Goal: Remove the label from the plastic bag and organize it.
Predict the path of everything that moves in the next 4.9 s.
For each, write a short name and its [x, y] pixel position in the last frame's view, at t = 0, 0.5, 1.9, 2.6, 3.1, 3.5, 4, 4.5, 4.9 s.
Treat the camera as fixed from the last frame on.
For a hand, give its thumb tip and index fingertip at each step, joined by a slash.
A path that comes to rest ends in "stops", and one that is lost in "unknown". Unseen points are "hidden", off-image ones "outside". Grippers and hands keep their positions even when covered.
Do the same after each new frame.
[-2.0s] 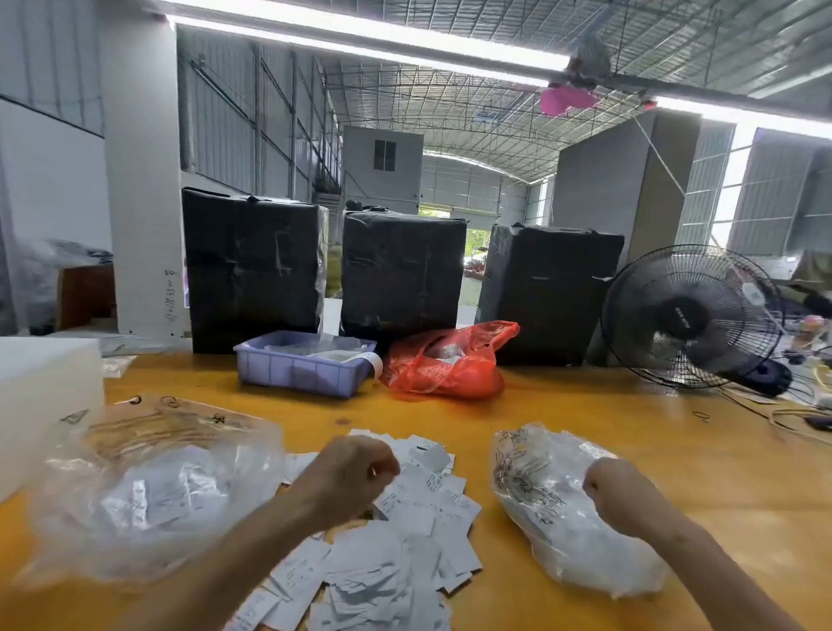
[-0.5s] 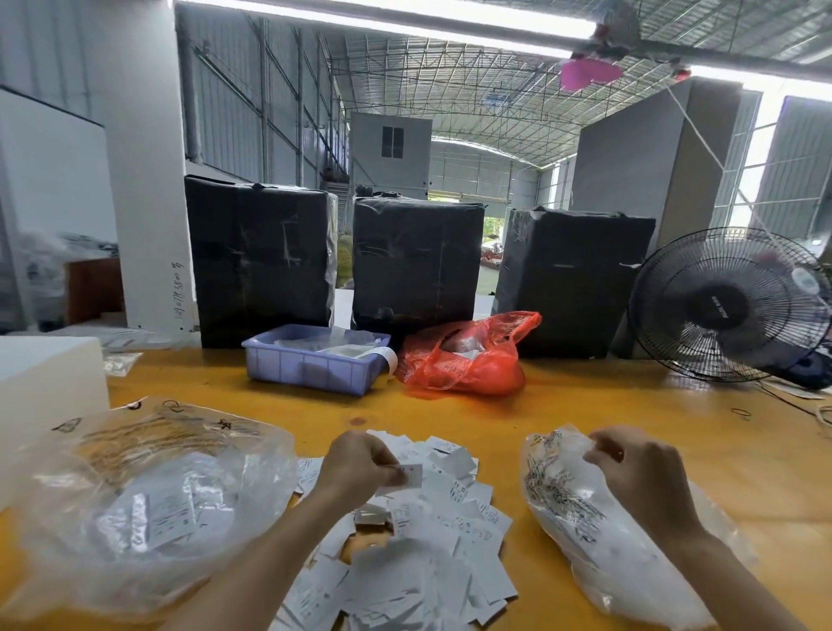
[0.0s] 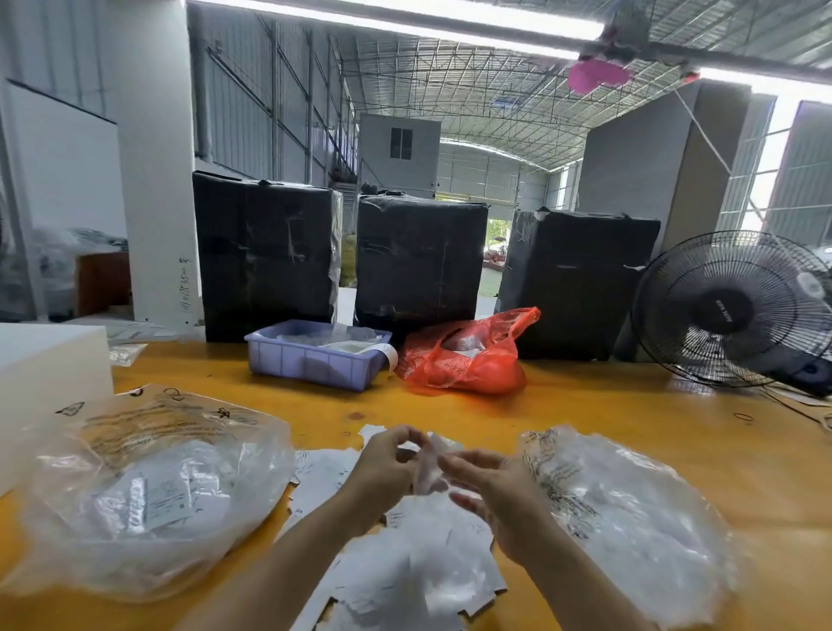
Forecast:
white printed label: [426, 474] [446, 487] [458, 517] [477, 455] [461, 471] [454, 488] [460, 482] [467, 468] [464, 468]
small clear plastic pouch: [433, 458] [452, 469] [439, 486] [439, 476] [435, 479] [424, 480] [433, 474] [433, 472] [434, 467]
left hand: [439, 459]/[432, 446] [457, 462]/[458, 477] [460, 489]/[454, 488] [448, 470]/[447, 478] [444, 476]/[436, 472] [440, 481]/[429, 466] [447, 479]/[436, 465] [445, 479]/[430, 458] [441, 472]/[427, 457]
right hand: [436, 464]/[439, 467] [458, 467]/[462, 466] [440, 484]/[448, 488] [480, 449]/[483, 445] [469, 468]/[473, 466] [460, 485]/[464, 484] [464, 477]/[468, 479] [473, 464]/[478, 462] [472, 463]/[477, 462]

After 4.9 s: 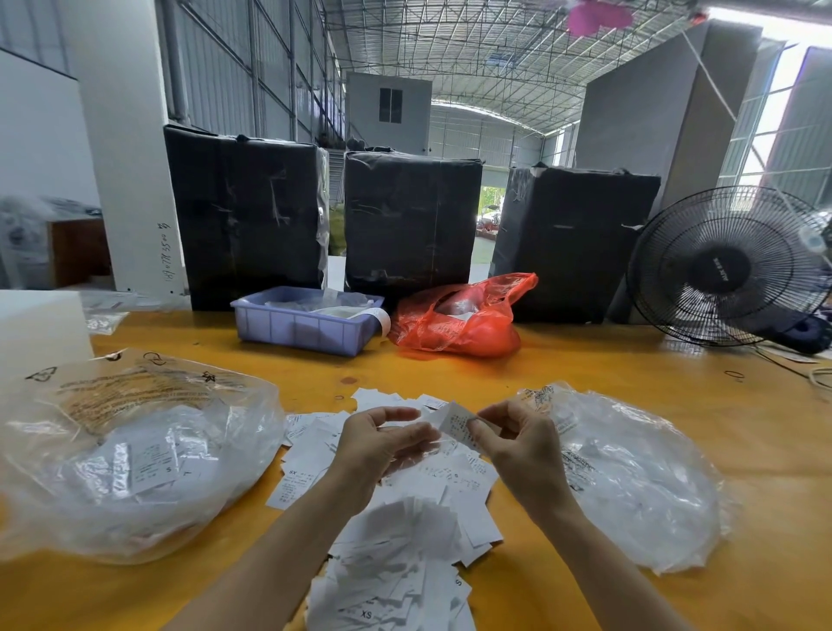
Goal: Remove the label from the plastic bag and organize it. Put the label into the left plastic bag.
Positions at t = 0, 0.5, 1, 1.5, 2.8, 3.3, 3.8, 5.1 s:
white printed label: [459, 425] [456, 433] [443, 437] [422, 459] hidden hidden hidden hidden
small clear plastic pouch: [428, 425] [428, 429] [433, 428] [422, 452] hidden hidden hidden hidden
left hand: [435, 430]/[421, 416] [435, 432]/[421, 417] [439, 429]/[424, 412] [450, 426]/[434, 418] [267, 441]/[274, 401] unknown
right hand: [467, 421]/[472, 419] [463, 429]/[467, 428] [457, 432]/[466, 422] [432, 435]/[427, 453] [331, 585]/[318, 539] unknown

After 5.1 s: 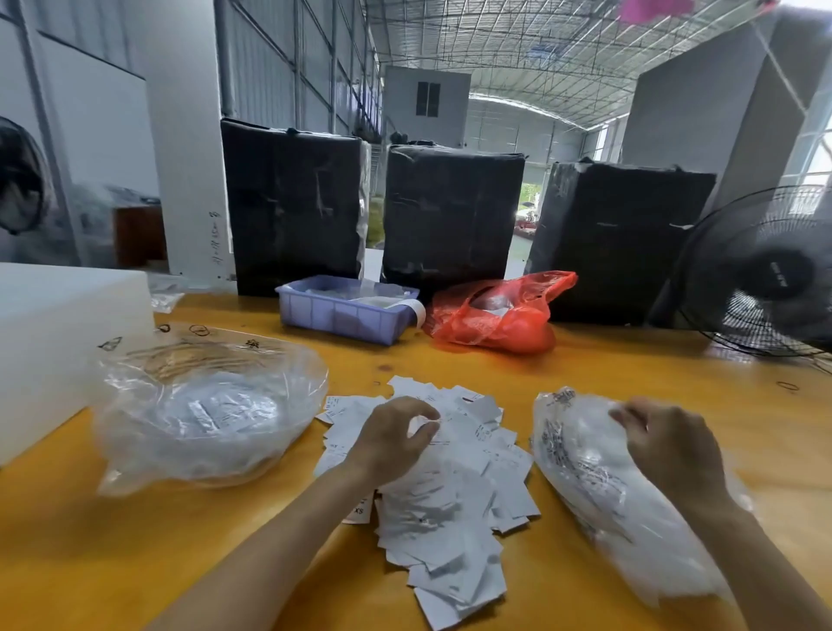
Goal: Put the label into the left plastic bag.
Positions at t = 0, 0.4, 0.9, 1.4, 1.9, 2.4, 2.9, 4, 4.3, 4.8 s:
white printed label: hidden hidden hidden hidden [464, 451] [465, 409] [473, 397] [465, 408] [466, 409] [466, 417]
small clear plastic pouch: hidden [448, 407] [438, 419] [435, 419] [410, 421] [418, 428] [417, 428] [422, 425] [424, 426] [429, 428]
left hand: [437, 418]/[439, 410] [442, 366]/[457, 404] [438, 411]/[434, 412] [451, 440]/[438, 410] [433, 427]/[417, 416] [439, 416]/[429, 415] [443, 416]/[430, 413] [443, 405]/[443, 411] [447, 408]/[447, 412] [449, 413]/[450, 417]
right hand: [613, 414]/[617, 428] [453, 382]/[438, 386] [442, 407]/[441, 417] [444, 412]/[445, 423] [461, 467]/[476, 467] [481, 417]/[462, 406] [462, 395]/[467, 376] [461, 394]/[460, 404] [461, 394]/[459, 402] [461, 401]/[459, 409]

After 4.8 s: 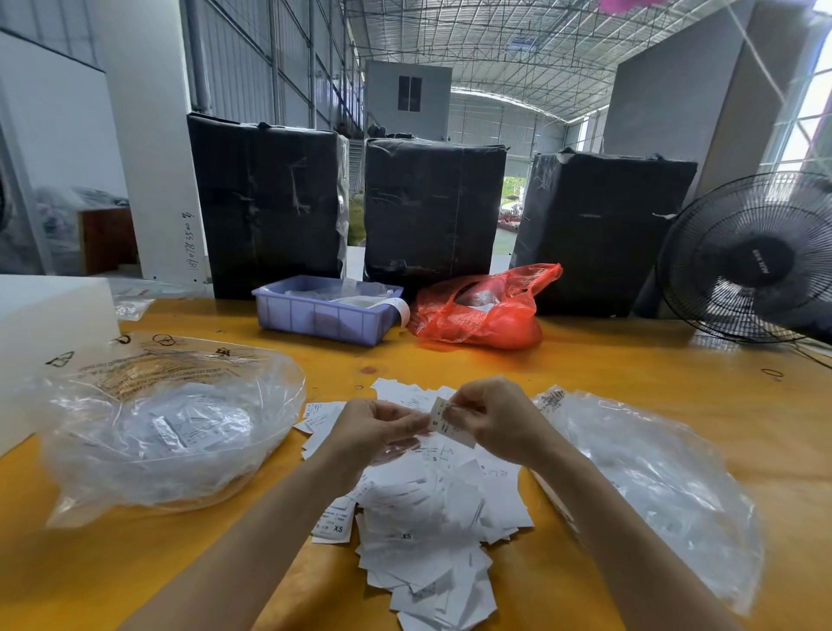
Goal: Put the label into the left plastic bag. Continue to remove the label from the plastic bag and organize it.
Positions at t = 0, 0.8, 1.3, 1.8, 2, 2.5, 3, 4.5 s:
white printed label: [451, 422] [427, 419] [396, 431] [415, 428] [380, 402] hidden hidden hidden
small clear plastic pouch: [411, 436] [419, 424] [396, 428] [415, 426] [380, 399] hidden hidden hidden
left hand: [432, 419]/[433, 423] [426, 405]/[425, 413] [414, 381]/[415, 387] [426, 412]/[424, 416] [386, 387]/[377, 393] [170, 403]/[175, 394] [404, 441]/[407, 418] [437, 389]/[435, 403]
right hand: [444, 406]/[443, 413] [435, 411]/[439, 404] [389, 426]/[392, 401] [428, 407]/[431, 412] [457, 391]/[455, 395] [602, 466]/[625, 458] [609, 473]/[611, 464] [427, 413]/[433, 422]

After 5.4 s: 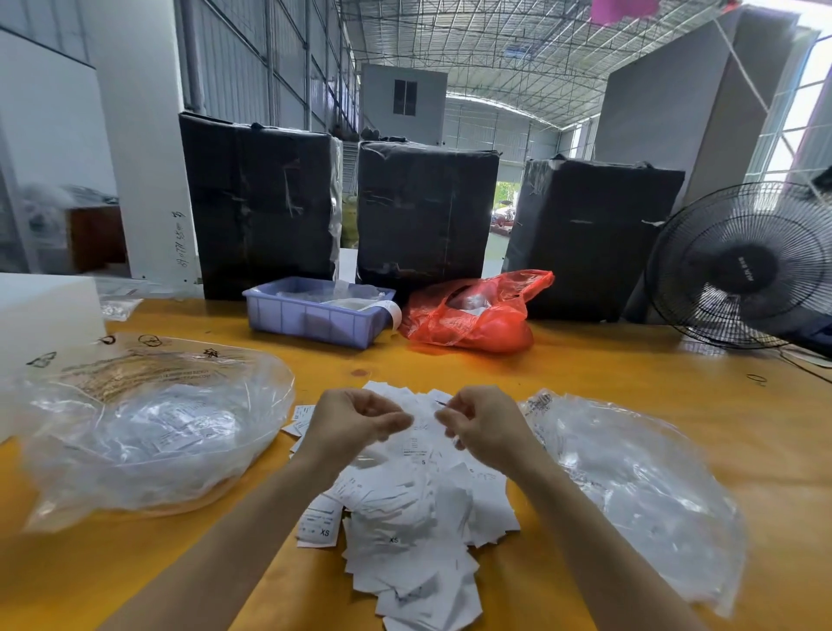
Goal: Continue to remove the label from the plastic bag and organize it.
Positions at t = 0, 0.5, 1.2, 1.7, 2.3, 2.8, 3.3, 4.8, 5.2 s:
white printed label: hidden hidden [427, 421] [433, 402] [461, 379] [462, 406] [461, 402] [461, 410] [453, 413]
small clear plastic pouch: [404, 427] [380, 441] [391, 439] [384, 437] [394, 444] [404, 443] [405, 443] [416, 450] [421, 450]
left hand: [414, 420]/[402, 416] [400, 418]/[388, 416] [412, 410]/[406, 416] [402, 400]/[398, 409] [426, 419]/[422, 409] [434, 428]/[431, 419] [434, 414]/[435, 419] [439, 427]/[441, 433] [438, 428]/[442, 436]
right hand: [436, 407]/[445, 423] [466, 454]/[459, 457] [440, 429]/[428, 421] [443, 398]/[441, 401] [449, 366]/[443, 379] [449, 397]/[466, 418] [449, 393]/[467, 415] [448, 402]/[451, 416] [445, 409]/[448, 420]

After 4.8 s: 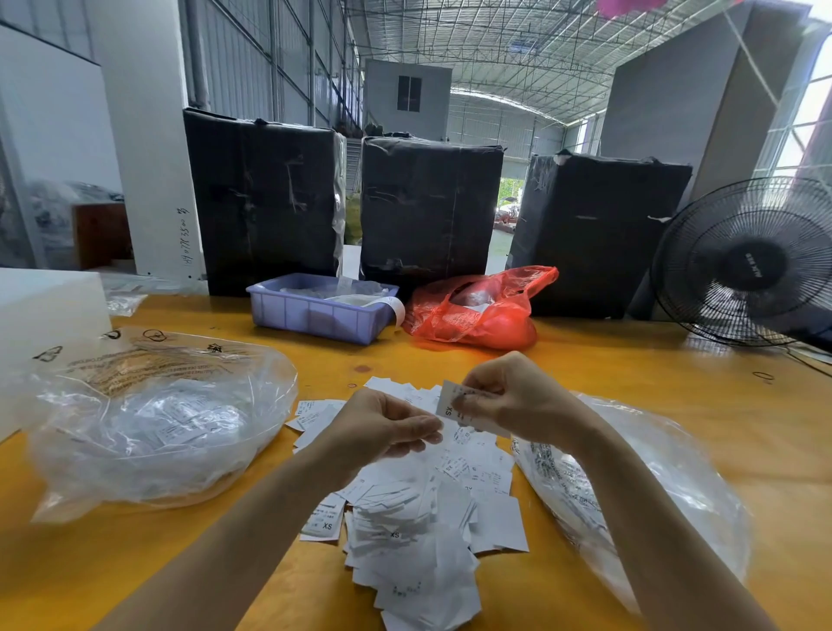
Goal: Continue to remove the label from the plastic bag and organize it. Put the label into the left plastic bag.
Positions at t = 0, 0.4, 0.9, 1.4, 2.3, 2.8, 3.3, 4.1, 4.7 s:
white printed label: [464, 406] [456, 409] [441, 446] [429, 429] [407, 425] [404, 422] [397, 436] hidden hidden
small clear plastic pouch: [419, 445] [423, 445] [428, 449] [422, 431] [407, 423] [404, 418] [397, 432] hidden hidden
left hand: [442, 422]/[443, 428] [440, 424]/[444, 431] [449, 430]/[452, 434] [437, 399]/[443, 416] [424, 397]/[413, 391] [402, 385]/[408, 384] [392, 372]/[393, 365] [196, 372]/[195, 372] [295, 363]/[282, 344]
right hand: [450, 397]/[453, 411] [448, 404]/[451, 415] [440, 457]/[439, 409] [431, 421]/[429, 380] [425, 398]/[425, 381] [421, 391]/[413, 360] [407, 416]/[404, 397] [560, 404]/[568, 418] [600, 469]/[608, 461]

